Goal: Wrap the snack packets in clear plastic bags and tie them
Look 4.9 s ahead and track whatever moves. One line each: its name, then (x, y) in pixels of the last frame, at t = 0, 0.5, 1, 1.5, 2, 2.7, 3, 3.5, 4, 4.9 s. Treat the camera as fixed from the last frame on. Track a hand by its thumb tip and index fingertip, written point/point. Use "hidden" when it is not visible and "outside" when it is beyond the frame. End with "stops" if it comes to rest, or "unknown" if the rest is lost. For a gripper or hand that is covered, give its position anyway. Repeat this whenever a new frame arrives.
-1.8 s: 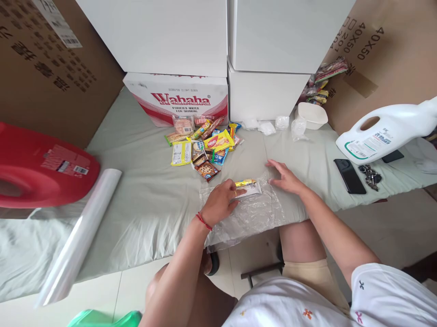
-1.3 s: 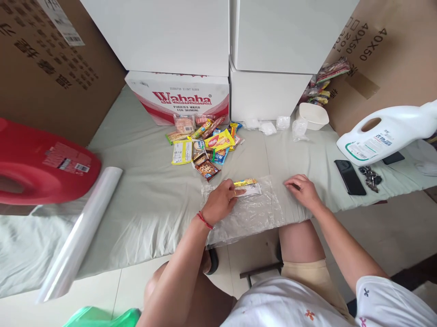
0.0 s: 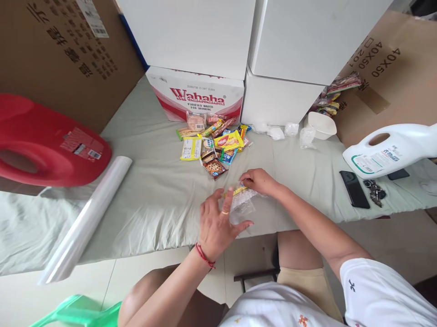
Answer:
yellow and white snack packet bundle: (242, 193) (241, 195) (250, 189) (250, 190) (250, 193) (238, 197) (233, 199) (233, 199) (239, 197) (241, 193)
clear plastic sheet: (242, 203) (228, 199) (248, 188) (250, 189) (250, 192) (240, 195) (229, 199) (226, 202) (239, 197) (241, 193)
left hand: (247, 215)/(229, 189) (187, 200)/(189, 191) (241, 199)/(246, 185) (240, 201)/(244, 187) (240, 202)/(243, 189) (238, 203)/(241, 189) (220, 194)/(217, 183) (208, 204)/(207, 206) (235, 192)/(239, 193) (243, 200)/(238, 188)
right hand: (244, 182)/(240, 184) (243, 183)/(241, 185) (259, 162)/(257, 165) (271, 173)/(273, 177) (262, 177)/(265, 180) (242, 194)/(240, 189) (237, 203)/(240, 187) (234, 207)/(240, 187) (233, 207)/(239, 187) (248, 193)/(242, 190)

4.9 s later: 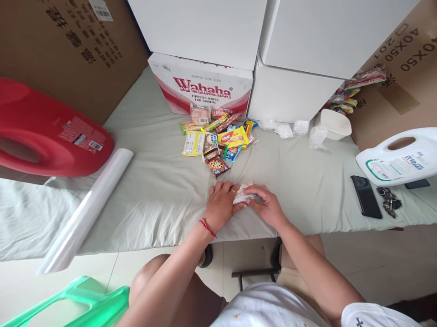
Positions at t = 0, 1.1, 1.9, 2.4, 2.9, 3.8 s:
yellow and white snack packet bundle: (242, 193) (245, 189) (228, 196) (243, 204) (237, 206) (244, 199)
clear plastic sheet: (242, 193) (245, 189) (228, 194) (244, 202) (237, 205) (243, 197)
left hand: (244, 201)/(240, 187) (220, 178)/(226, 206) (233, 195)/(234, 187) (243, 207)/(256, 201) (240, 188)/(236, 177) (247, 190)/(243, 180)
right hand: (250, 195)/(244, 190) (241, 205)/(238, 197) (235, 210)/(231, 215) (238, 221)/(238, 224) (232, 221)/(234, 220) (252, 212)/(250, 207)

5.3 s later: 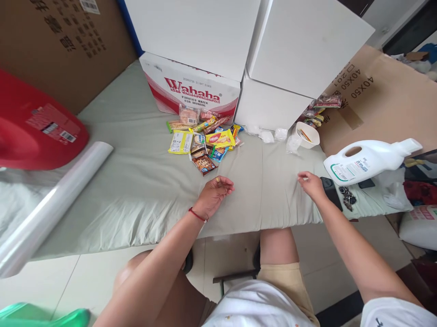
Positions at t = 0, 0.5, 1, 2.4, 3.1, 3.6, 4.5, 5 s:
clear plastic sheet: (294, 144) (280, 154) (237, 176) (234, 172) (247, 165) (239, 192) (231, 177) (232, 171)
left hand: (232, 189)/(230, 184) (234, 187)/(230, 186) (243, 184)/(238, 181) (238, 179)/(234, 183) (240, 184)/(240, 180) (239, 177)/(242, 183) (214, 174)/(209, 182) (219, 189)/(210, 200)
right hand: (297, 178)/(297, 175) (275, 159)/(277, 161) (251, 173)/(254, 180) (260, 182)/(259, 188) (270, 170)/(268, 173) (263, 185)/(264, 187) unknown

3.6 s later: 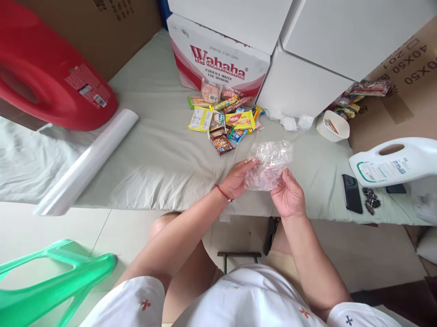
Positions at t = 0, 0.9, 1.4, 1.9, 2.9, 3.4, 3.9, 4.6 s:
clear plastic sheet: (269, 165) (240, 157) (247, 163) (246, 167) (273, 185) (260, 192) (257, 190) (265, 180)
left hand: (259, 158)/(260, 166) (232, 152)/(226, 160) (235, 169)/(225, 179) (237, 162)/(232, 171) (271, 207)/(262, 194) (257, 195)/(256, 199) (240, 188)/(240, 189) (232, 172)/(230, 174)

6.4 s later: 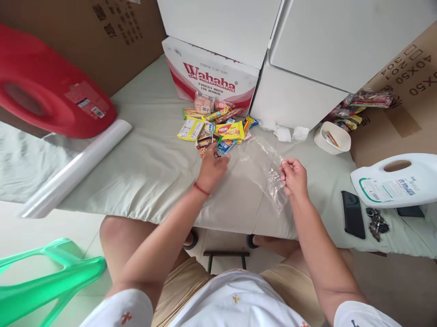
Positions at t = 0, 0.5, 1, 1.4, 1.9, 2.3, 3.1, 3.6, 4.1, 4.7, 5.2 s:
clear plastic sheet: (261, 170) (263, 170) (261, 175) (252, 183) (260, 184) (258, 186) (252, 188) (249, 198) stops
yellow Nabati wafer packet: (229, 130) (229, 130) (229, 130) (229, 130) (229, 130) (229, 130) (229, 130) (239, 128) (247, 183) (236, 185) (236, 185)
left hand: (229, 155)/(222, 150) (232, 190)/(233, 200) (247, 173)/(248, 185) (220, 178)/(212, 179) (249, 173)/(247, 162) (244, 176)/(240, 163) (229, 183)/(228, 170) stops
right hand: (281, 158)/(284, 163) (287, 162)/(286, 168) (286, 161)/(286, 168) (286, 163)/(289, 168) (289, 165)/(290, 168) (283, 186)/(286, 183) (255, 151)/(251, 145) (242, 142)/(243, 122) (249, 194)/(250, 173) (231, 150)/(231, 150) (177, 133)/(193, 126)

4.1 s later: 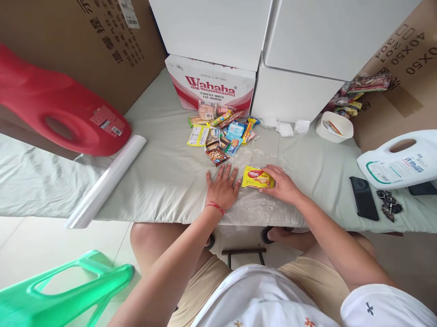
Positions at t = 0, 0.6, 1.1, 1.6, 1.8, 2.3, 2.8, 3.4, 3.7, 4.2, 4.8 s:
yellow snack packet with white label: (199, 135) (199, 135) (196, 131) (245, 138) (260, 165) (252, 174) (255, 174) (251, 176) stops
left hand: (239, 181)/(237, 168) (239, 181)/(237, 167) (238, 183)/(240, 169) (239, 181)/(237, 167) (239, 180)/(237, 166) (237, 179)/(235, 166) (238, 179)/(235, 165) (235, 178)/(234, 164) (233, 176)/(231, 164) (225, 176)/(219, 168) (222, 176)/(222, 177)
right hand: (260, 189)/(258, 169) (239, 149)/(238, 150) (186, 140)/(200, 132) (246, 152)/(245, 135) (265, 176)/(260, 159) (251, 184)/(252, 166) (258, 184)/(255, 165) (252, 186)/(247, 166) (252, 167)/(251, 154) (247, 156)/(249, 154) (262, 151)/(258, 146)

